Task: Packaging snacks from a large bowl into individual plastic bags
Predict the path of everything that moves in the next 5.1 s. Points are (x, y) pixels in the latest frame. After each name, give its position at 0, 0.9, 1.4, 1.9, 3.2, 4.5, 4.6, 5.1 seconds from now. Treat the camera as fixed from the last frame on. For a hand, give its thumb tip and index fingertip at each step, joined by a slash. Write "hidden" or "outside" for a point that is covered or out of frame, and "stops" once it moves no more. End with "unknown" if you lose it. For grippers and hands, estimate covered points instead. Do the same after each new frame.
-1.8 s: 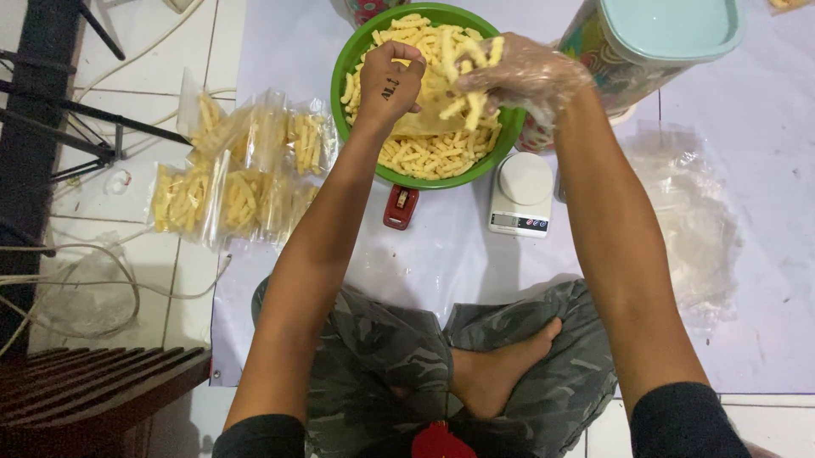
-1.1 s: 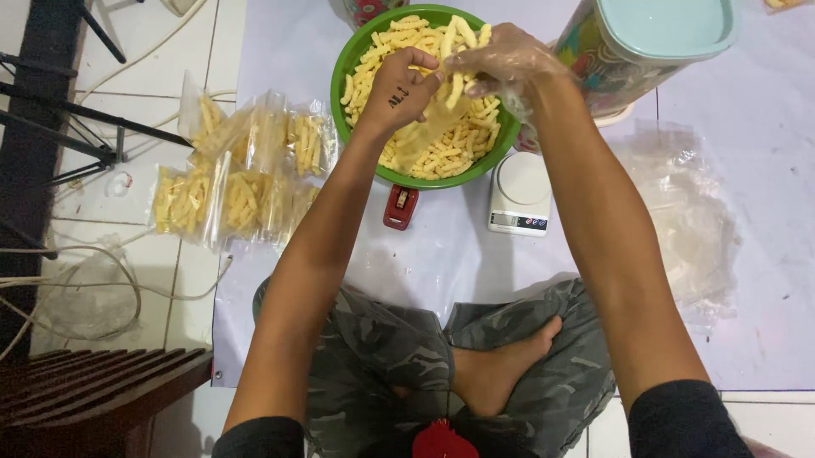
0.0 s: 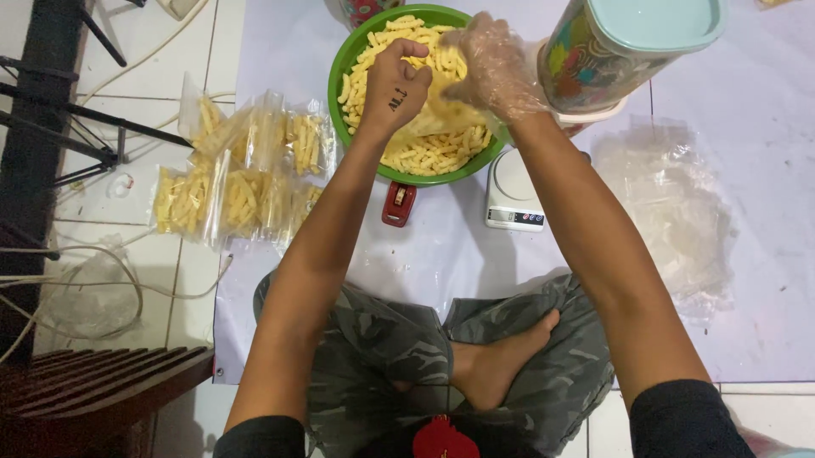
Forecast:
clear plastic snack bag: (441, 104) (507, 190) (530, 236) (516, 192) (521, 187) (524, 192) stops
left hand: (423, 67)/(425, 56) (457, 168)/(460, 165) (501, 227)/(493, 213) (487, 215)/(494, 214) (485, 241)/(476, 203) (506, 209)/(509, 216) (500, 215)/(505, 217) (500, 250)/(489, 237)
right hand: (447, 86)/(448, 41) (576, 187)/(574, 188) (577, 225)/(597, 221) (548, 220)/(543, 203) (544, 235)/(562, 204) (553, 210)/(554, 217) (551, 215)/(550, 221) (535, 242)/(541, 235)

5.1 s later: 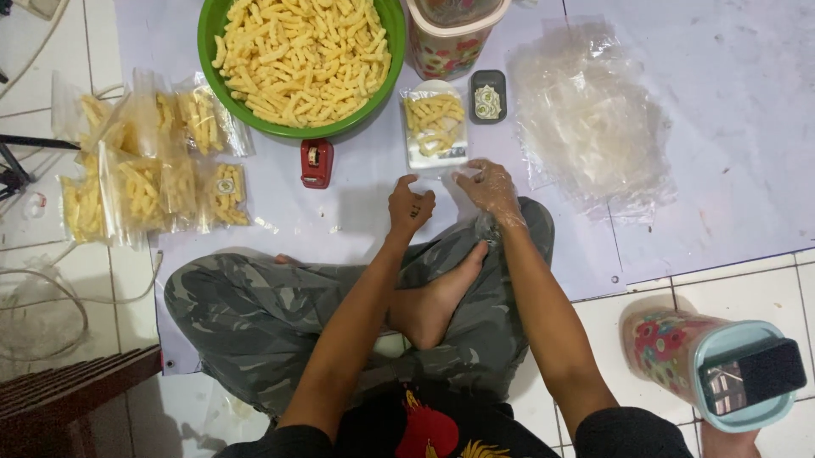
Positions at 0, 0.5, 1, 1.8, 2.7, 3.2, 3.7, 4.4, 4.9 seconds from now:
clear plastic snack bag: (436, 127) (437, 127) (437, 124) (434, 124) (376, 206) (356, 198) (335, 175) (271, 60) (291, 87)
left hand: (427, 191)/(417, 181) (415, 151)/(422, 166) (413, 146)/(419, 164) (422, 198)/(414, 191) (337, 185)/(384, 202) (341, 210)/(346, 181) (331, 174)/(314, 149) (255, 79)/(244, 78) (259, 113)/(261, 97)
right hand: (457, 175)/(465, 167) (474, 145)/(471, 150) (474, 131)/(474, 138) (464, 163)/(482, 155) (388, 196)/(387, 187) (388, 175)/(382, 131) (367, 170)/(372, 138) (411, 177)/(407, 175) (422, 173)/(413, 173)

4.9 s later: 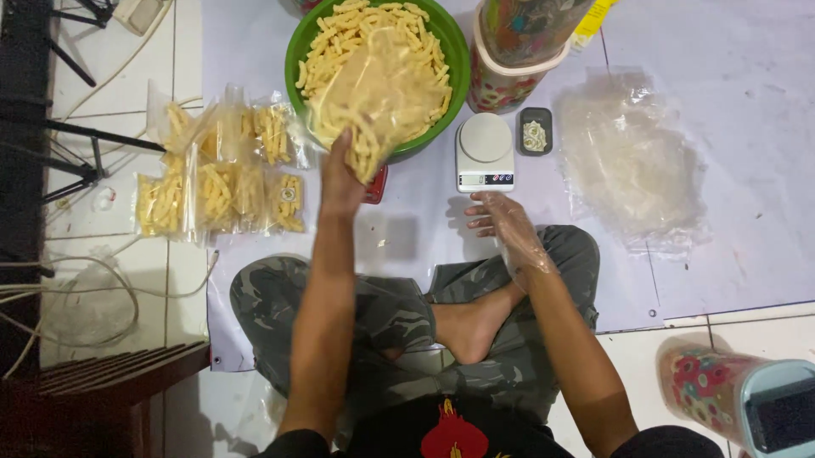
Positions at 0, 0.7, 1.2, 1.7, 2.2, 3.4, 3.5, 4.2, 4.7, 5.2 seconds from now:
clear plastic snack bag: (376, 108) (447, 219) (435, 243) (434, 255) (446, 272) (455, 272) (465, 279) (449, 262) (453, 264) (453, 237)
left hand: (351, 128)/(349, 115) (412, 216)/(432, 187) (404, 235)/(424, 213) (401, 245)/(424, 232) (421, 250)/(444, 250) (417, 266)/(439, 243) (433, 270)/(453, 252) (404, 238)/(416, 234) (400, 229)/(420, 235) (400, 210)/(426, 216)
right hand: (485, 193)/(473, 194) (504, 189)/(509, 136) (478, 203)/(476, 194) (474, 231)/(466, 222) (485, 237)/(495, 226) (495, 242)/(503, 242) (495, 248)/(514, 252) (503, 250)/(495, 245) (499, 267)/(516, 255) (506, 260)/(506, 208)

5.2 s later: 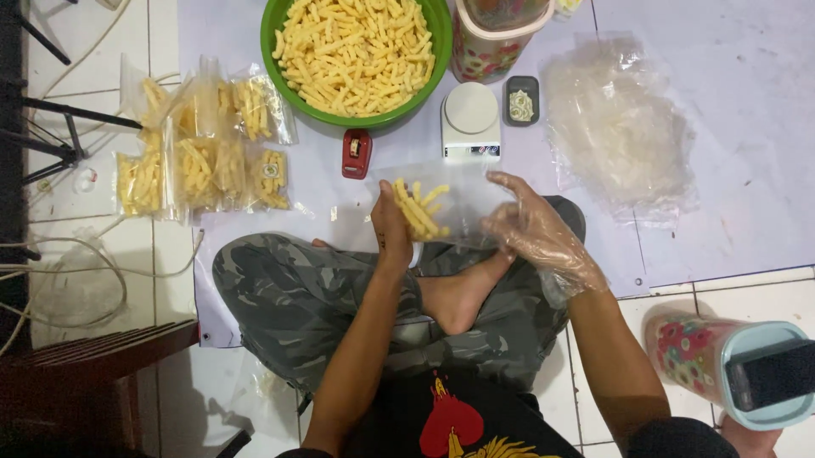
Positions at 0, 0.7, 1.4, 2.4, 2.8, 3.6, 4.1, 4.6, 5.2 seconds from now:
clear plastic snack bag: (437, 209) (444, 217) (451, 222) (459, 232) (465, 234) (476, 107) (473, 124) stops
left hand: (383, 181)/(410, 188) (371, 190)/(404, 186) (383, 191)/(412, 196) (415, 200)/(431, 204) (430, 200)/(451, 209) (398, 210)/(411, 213) (404, 212)/(414, 214) stops
right hand: (486, 227)/(487, 176) (500, 204)/(494, 202) (516, 223)/(521, 185) (509, 217)/(510, 169) (493, 185)/(488, 181) (522, 89)/(514, 87) (503, 159)/(509, 141) (501, 168)/(524, 150) (498, 171)/(517, 157)

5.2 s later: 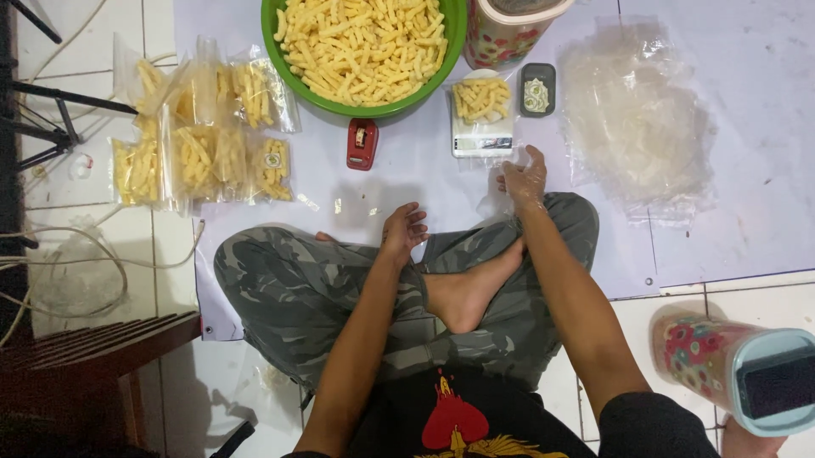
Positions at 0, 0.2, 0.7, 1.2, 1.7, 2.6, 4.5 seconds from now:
clear plastic snack bag: (483, 112) (483, 112) (484, 108) (466, 205) (438, 188) (421, 178) (420, 200)
left hand: (411, 205)/(418, 206) (411, 206)/(418, 206) (411, 206)/(417, 206) (446, 193)/(466, 188) (421, 202)/(416, 152) (405, 178)/(405, 139) (397, 197)/(425, 194)
right hand: (507, 163)/(527, 148) (506, 164)/(526, 150) (536, 127)/(530, 128) (507, 158)/(496, 164) (504, 180)/(533, 171) (432, 188)/(437, 179) (402, 92)/(422, 82)

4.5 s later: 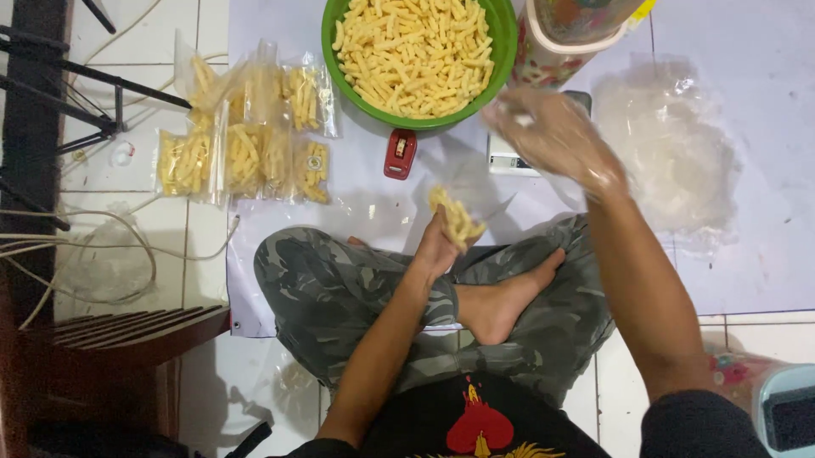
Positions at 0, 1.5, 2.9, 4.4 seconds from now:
clear plastic snack bag: (461, 212) (532, 259) (519, 128) (533, 159)
left hand: (440, 208)/(464, 207) (519, 251)/(519, 252) (500, 156)/(481, 150) (515, 102)/(511, 129)
right hand: (488, 107)/(495, 99) (569, 229)/(560, 230) (540, 152)/(539, 156) (579, 125)/(591, 162)

